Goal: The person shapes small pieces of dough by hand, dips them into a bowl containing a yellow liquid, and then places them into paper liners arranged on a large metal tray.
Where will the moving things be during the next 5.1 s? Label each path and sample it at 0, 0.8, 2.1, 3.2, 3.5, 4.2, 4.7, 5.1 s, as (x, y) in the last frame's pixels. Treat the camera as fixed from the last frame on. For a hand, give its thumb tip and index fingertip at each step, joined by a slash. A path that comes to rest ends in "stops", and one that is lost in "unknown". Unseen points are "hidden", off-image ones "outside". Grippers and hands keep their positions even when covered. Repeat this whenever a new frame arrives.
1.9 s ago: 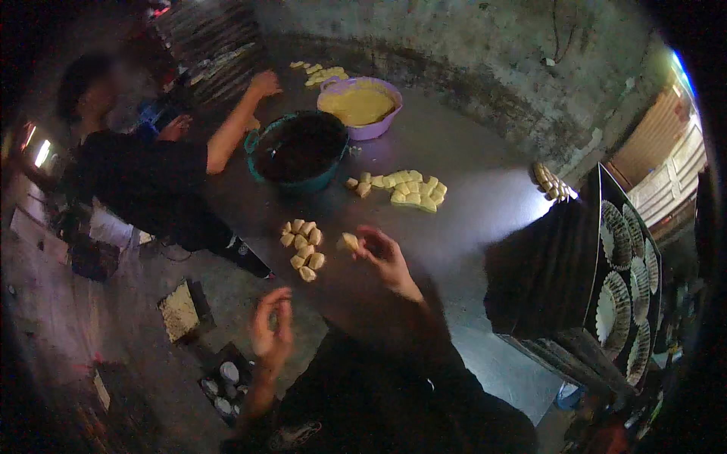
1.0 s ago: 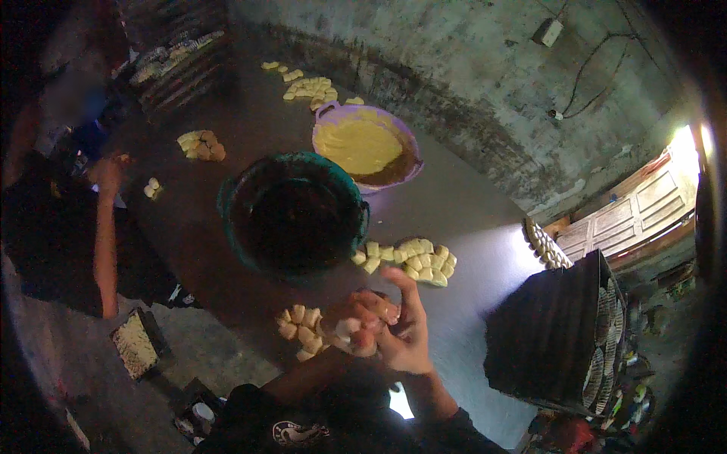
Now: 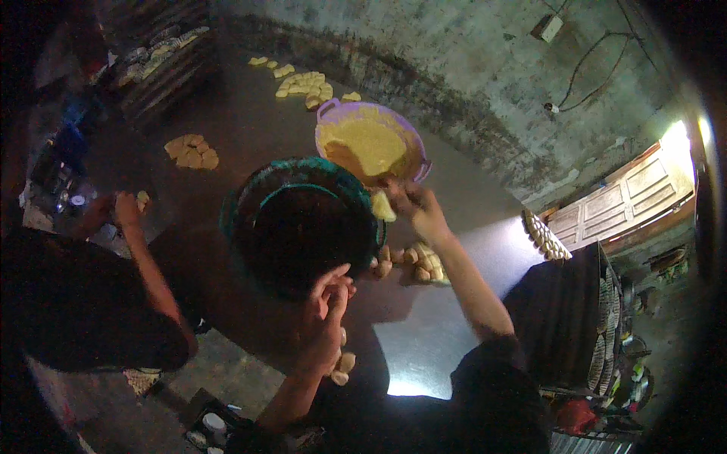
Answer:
small dough piece: (383, 205) (451, 402) (411, 378) (387, 360) stops
small dough piece: (338, 378) (338, 378) (338, 378) (392, 306) (475, 388) (424, 362) (373, 181) (394, 287)
left hand: (341, 284)/(341, 266) (441, 411)/(443, 392) (392, 374)/(394, 360) (396, 383)/(392, 371) (470, 404)/(469, 386) (426, 343)/(430, 329) (371, 319)/(373, 310) (343, 310)/(370, 295)
right hand: (389, 190)/(380, 186) (457, 418)/(464, 411) (408, 393)/(423, 371) (388, 305)/(400, 296) (467, 388)/(472, 377) (442, 358)/(432, 322) (362, 164)/(365, 161) (407, 283)/(404, 243)

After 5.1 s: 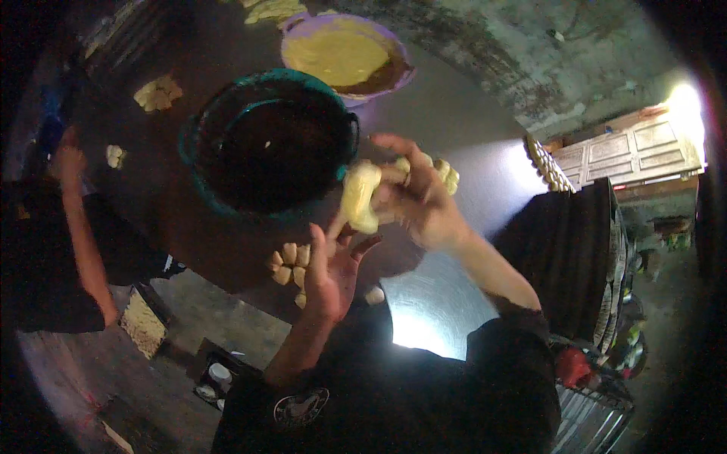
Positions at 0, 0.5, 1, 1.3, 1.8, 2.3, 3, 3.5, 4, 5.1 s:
small dough piece: (361, 196) (468, 321) (491, 381) (472, 386) (397, 331) (374, 296) stops
small dough piece: (322, 312) (322, 312) (322, 312) (322, 312) (322, 312) (310, 292) (425, 341) (404, 272) (372, 180) (382, 247)
left hand: (310, 232)/(345, 214) (447, 326)/(454, 305) (475, 375)/(477, 369) (452, 366)/(461, 357) (378, 328)/(380, 310) (345, 300)/(342, 283) (415, 349)/(422, 332) (452, 345)/(463, 324) (390, 216)/(384, 192) (309, 255)/(345, 241)
right hand: (380, 193)/(374, 145) (475, 344)/(487, 333) (498, 399)/(502, 397) (483, 404)/(495, 394) (398, 342)/(400, 311) (377, 240)/(366, 226) (419, 336)/(417, 312) (455, 361)/(467, 327) (387, 177)/(386, 138) (408, 255)/(400, 212)

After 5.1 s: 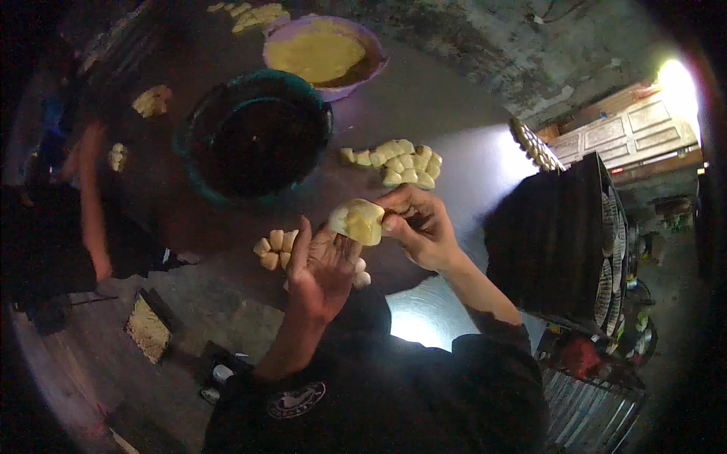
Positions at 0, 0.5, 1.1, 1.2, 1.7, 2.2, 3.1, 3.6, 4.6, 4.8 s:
small dough piece: (359, 221) (442, 322) (459, 363) (449, 362) (374, 317) (374, 272) stops
small dough piece: (312, 298) (312, 298) (312, 298) (312, 298) (312, 298) (316, 276) (330, 262) (347, 245) (355, 212) (408, 260)
left hand: (293, 235)/(325, 219) (411, 327)/(424, 296) (419, 350)/(427, 327) (411, 342)/(418, 320) (352, 299)/(358, 289) (326, 279)/(317, 270) (446, 389)/(462, 359) (340, 260)/(328, 227) (314, 220)/(342, 204) (358, 258)/(382, 240)
right hand: (381, 226)/(373, 185) (458, 348)/(462, 343) (472, 387)/(480, 375) (460, 391)/(469, 375) (376, 320)/(382, 294) (387, 274)/(387, 260) (439, 367)/(444, 329) (356, 230)/(349, 207) (372, 196)/(371, 165) (430, 258)/(421, 235)

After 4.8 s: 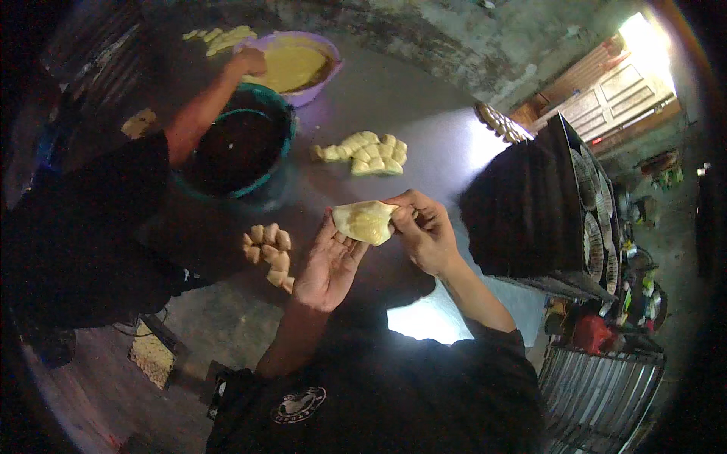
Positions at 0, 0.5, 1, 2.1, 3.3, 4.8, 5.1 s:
small dough piece: (363, 221) (465, 304) (472, 347) (319, 274) (323, 270) stops
small dough piece: (302, 290) (302, 290) (302, 290) (291, 286) hidden (318, 199) (380, 235)
left hand: (321, 230)/(343, 213) (445, 303)/(448, 281) (455, 324)/(461, 310) (292, 293)/(285, 278) (411, 339)/(407, 296) (291, 201)/(329, 199) (376, 251)/(374, 217)
right hand: (385, 217)/(374, 197) (457, 308)/(463, 294) (472, 339)/(475, 333) (329, 273)/(312, 265) (393, 308)/(390, 274) (340, 201)/(331, 172) (395, 263)/(390, 234)

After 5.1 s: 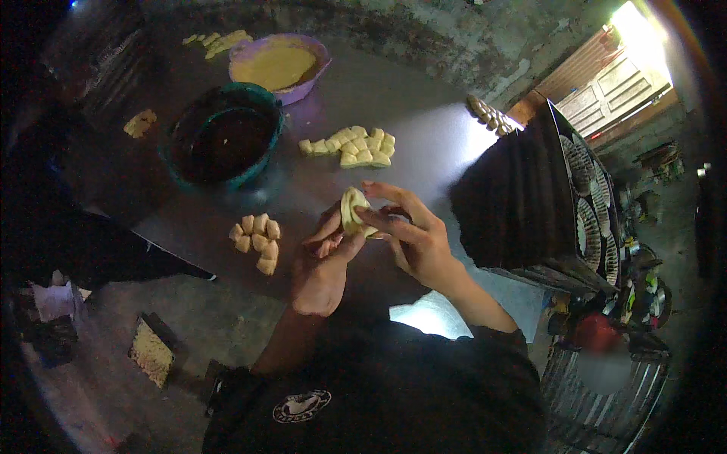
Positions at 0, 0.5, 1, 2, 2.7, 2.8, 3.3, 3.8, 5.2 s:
small dough piece: (356, 213) (412, 327) (409, 356) (328, 266) stops
small dough piece: (267, 267) (267, 267) (267, 267) (260, 255) (350, 298) (369, 291) (313, 156) (280, 71) (383, 251)
left hand: (353, 230)/(352, 199) (397, 305)/(403, 293) (392, 329)/(396, 314) (274, 270)/(276, 260) (338, 297)/(338, 287) (354, 291)/(349, 283) (232, 77)/(227, 76) (270, 174)/(271, 161) (370, 249)/(373, 233)
right hand: (372, 242)/(364, 210) (427, 341)/(426, 334) (419, 367)/(415, 349) (343, 259)/(351, 247) (358, 305)/(353, 288) (371, 299)/(370, 281) (300, 262)/(295, 213) (278, 74)/(280, 70) (398, 275)/(395, 261)

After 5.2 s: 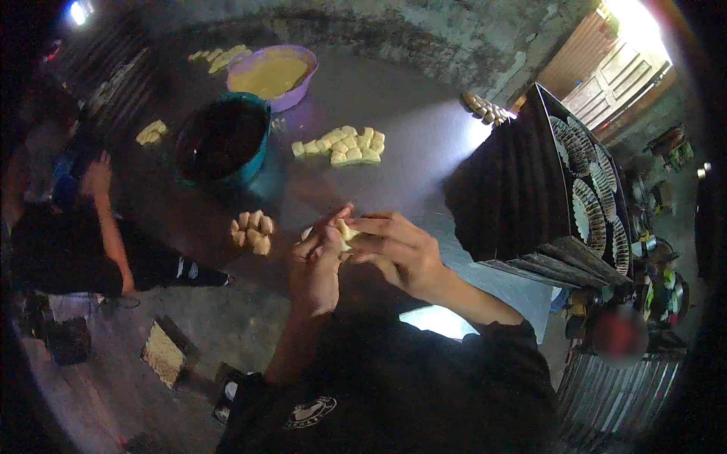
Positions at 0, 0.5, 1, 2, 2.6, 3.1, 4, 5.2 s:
small dough piece: (306, 236) (306, 236) (306, 236) (311, 238) (347, 224) (637, 234) hidden (615, 229)
small dough piece: (313, 249) (313, 249) (313, 249) (317, 251) (349, 239) (634, 245) hidden (615, 238)
small dough piece: (324, 238) (324, 238) (324, 238) (326, 240) (359, 236) (639, 243) hidden (618, 234)
small dough piece: (297, 253) (297, 253) (297, 253) (303, 253) (336, 233) (631, 236) hidden (613, 238)
small dough piece: (315, 264) (315, 264) (315, 264) (312, 262) (341, 249) (627, 251) hidden (614, 247)
small dough piece: (344, 233) (373, 310) (362, 306) (331, 262) (352, 251) (634, 257) hidden (618, 245)
small dough piece: (261, 245) (261, 245) (261, 245) (261, 245) (261, 245) (261, 245) (255, 241) (420, 282)
left hand: (335, 233)/(340, 218) (375, 313)/(377, 296) (355, 309)/(360, 309) (303, 276)/(289, 246) (296, 260)/(285, 245) (385, 268)/(382, 256) (263, 249)/(263, 244) (391, 285)/(391, 268)
right hand: (361, 257)/(353, 241) (394, 312)/(390, 305) (359, 326)/(353, 295) (315, 262)/(327, 233) (368, 203)/(336, 226) (651, 237)/(633, 227) (413, 147)/(411, 136) (434, 290)/(434, 278)

